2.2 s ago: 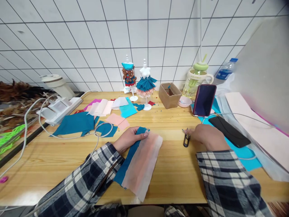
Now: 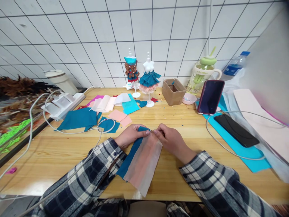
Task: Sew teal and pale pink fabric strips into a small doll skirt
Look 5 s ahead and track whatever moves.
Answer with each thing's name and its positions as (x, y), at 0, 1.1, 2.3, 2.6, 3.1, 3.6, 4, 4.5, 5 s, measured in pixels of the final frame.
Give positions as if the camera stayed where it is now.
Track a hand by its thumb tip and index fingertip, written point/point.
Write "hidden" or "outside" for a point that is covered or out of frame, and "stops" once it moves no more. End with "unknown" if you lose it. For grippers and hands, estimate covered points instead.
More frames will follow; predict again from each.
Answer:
left hand: (151, 133)/(150, 134) (151, 132)/(150, 135) (152, 135)/(153, 135) (151, 134)/(153, 135) (151, 134)/(153, 135) (152, 135)/(153, 136) (152, 135)/(152, 137) (152, 137)/(152, 140) (153, 131)/(152, 132)

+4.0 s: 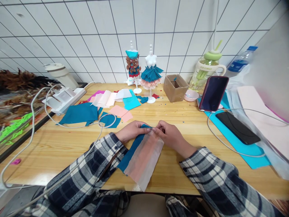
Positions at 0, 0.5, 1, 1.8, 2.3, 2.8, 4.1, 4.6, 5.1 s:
right hand: (153, 129)/(158, 133) (152, 130)/(157, 133) (155, 125)/(160, 130) (155, 124)/(159, 130) (155, 124)/(160, 130) (155, 124)/(159, 131) (154, 125)/(159, 131) stops

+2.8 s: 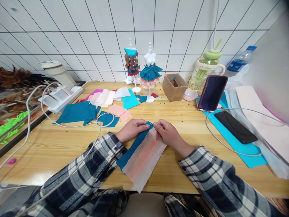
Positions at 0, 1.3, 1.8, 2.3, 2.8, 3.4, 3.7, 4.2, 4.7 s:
teal and pale pink layered fabric strip: (142, 155) (142, 157) (141, 158) (141, 160) (141, 148) (138, 151) (143, 149) (144, 142) (162, 143)
black thread snips: hidden hidden hidden hidden (167, 123) (181, 114) stops
left hand: (153, 127)/(151, 130) (152, 127)/(153, 130) (151, 127)/(150, 133) (152, 129)/(153, 133) (146, 119)/(146, 119) (141, 125)/(144, 124) (141, 124)/(143, 123) (139, 126)/(142, 123) (145, 104)/(141, 98)
right hand: (154, 123)/(158, 131) (152, 125)/(158, 131) (152, 124)/(157, 131) (151, 124)/(155, 131) (167, 124)/(164, 124) (158, 125)/(155, 118) (161, 121)/(159, 124) (174, 77)/(169, 74) (168, 135)/(172, 139)

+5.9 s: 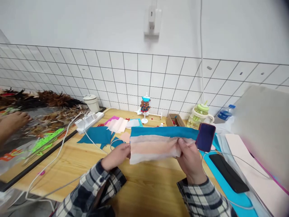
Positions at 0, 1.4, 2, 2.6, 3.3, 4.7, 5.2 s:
teal and pale pink layered fabric strip: (160, 143) (161, 130) (161, 133) (157, 180) (158, 176) stops
right hand: (180, 138)/(173, 134) (174, 129)/(171, 125) (177, 136)/(175, 132) (183, 193)/(173, 179) (179, 191)/(174, 191) (177, 191)/(174, 185) (175, 185)/(175, 188)

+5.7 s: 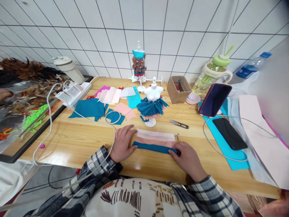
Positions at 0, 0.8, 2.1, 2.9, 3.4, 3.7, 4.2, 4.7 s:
teal and pale pink layered fabric strip: (155, 142) (155, 141) (155, 140) (151, 137) (160, 109) (164, 103) (163, 99) (161, 99)
left hand: (137, 145)/(139, 136) (145, 177)/(156, 152) (151, 156)/(156, 148) (133, 133)/(134, 132) (134, 96)/(135, 97) (134, 85)/(138, 87) (137, 82)/(140, 86) (139, 91)/(138, 84)
right hand: (170, 150)/(175, 154) (172, 149)/(173, 145) (163, 151)/(164, 153) (171, 139)/(165, 137) (188, 104)/(186, 101) (190, 99)/(188, 96) (189, 97)/(187, 95) (185, 93)/(182, 92)

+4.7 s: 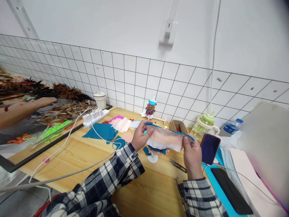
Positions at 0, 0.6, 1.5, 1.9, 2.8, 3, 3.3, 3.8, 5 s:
teal and pale pink layered fabric strip: (166, 137) (167, 139) (168, 139) (168, 139) (160, 168) (153, 185) (152, 185) (152, 190) (150, 190)
left hand: (153, 128)/(152, 123) (152, 129)/(151, 128) (153, 129)/(153, 129) (153, 129)/(152, 129) (136, 164)/(140, 168) (128, 178)/(136, 182) (130, 162)/(134, 160) (138, 172)/(141, 168) (135, 171)/(139, 173)
right hand: (185, 137)/(182, 135) (187, 139)/(185, 137) (188, 139)/(186, 138) (188, 140)/(187, 138) (185, 184)/(178, 182) (181, 205)/(169, 198) (177, 185)/(173, 179) (169, 187)/(170, 188) (170, 196)/(164, 189)

